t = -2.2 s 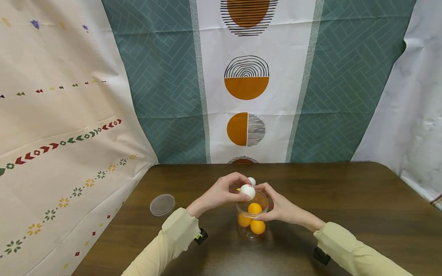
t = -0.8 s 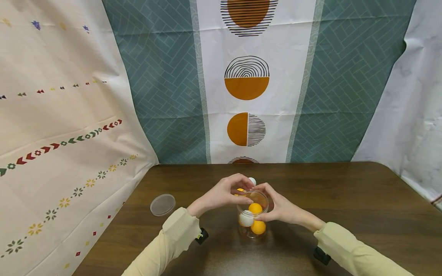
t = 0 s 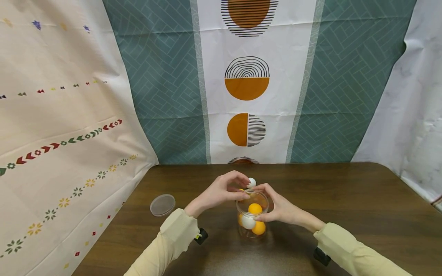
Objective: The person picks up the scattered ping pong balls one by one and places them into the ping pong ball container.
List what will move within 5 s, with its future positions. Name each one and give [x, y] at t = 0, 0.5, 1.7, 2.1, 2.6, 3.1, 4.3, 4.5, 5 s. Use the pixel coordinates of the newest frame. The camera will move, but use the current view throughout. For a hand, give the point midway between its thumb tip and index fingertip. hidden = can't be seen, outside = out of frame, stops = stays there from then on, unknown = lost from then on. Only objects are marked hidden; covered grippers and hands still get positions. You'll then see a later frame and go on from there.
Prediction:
left hand: [246, 190] [241, 183] [235, 181] [236, 184] [236, 187] [238, 189] [240, 191] stops

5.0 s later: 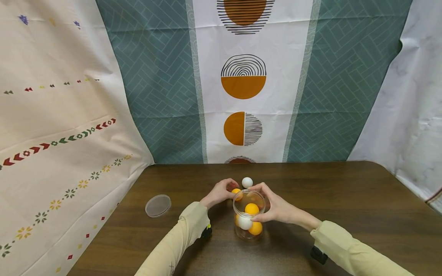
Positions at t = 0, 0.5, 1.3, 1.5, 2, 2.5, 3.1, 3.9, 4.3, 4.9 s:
orange ping pong ball: [237, 195] [237, 194] [235, 194] [234, 193] [233, 189] [232, 185] [235, 179] [241, 183] [245, 188] [247, 192]
left hand: [237, 192] [237, 193] [236, 194] [235, 192] [234, 189] [232, 183] [235, 179] [241, 182] [244, 187] [247, 191]

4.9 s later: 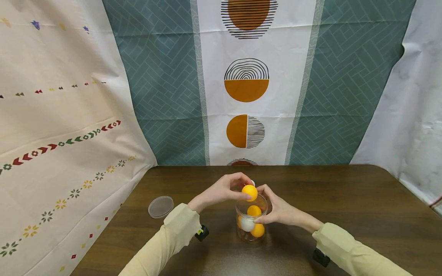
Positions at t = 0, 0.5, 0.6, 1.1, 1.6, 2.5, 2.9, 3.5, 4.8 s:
orange ping pong ball: [249, 193] [250, 193] [250, 193] [259, 212] stops
left hand: [249, 192] [249, 193] [249, 193] [249, 193] [249, 191] [239, 175] [240, 176] [241, 178] [243, 179]

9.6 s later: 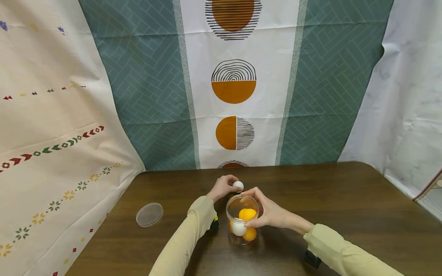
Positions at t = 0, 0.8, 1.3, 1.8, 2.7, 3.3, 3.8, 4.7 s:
white ping pong ball: [238, 186] [236, 185] [235, 184] [233, 184] [235, 179] [234, 176] [234, 178] [237, 187]
left hand: [238, 185] [237, 184] [236, 184] [234, 183] [236, 179] [234, 176] [235, 177] [237, 187]

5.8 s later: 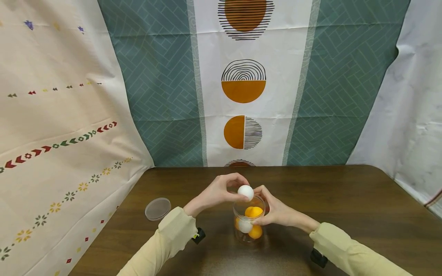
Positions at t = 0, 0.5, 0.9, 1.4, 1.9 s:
white ping pong ball: [245, 193] [245, 194] [243, 208] stops

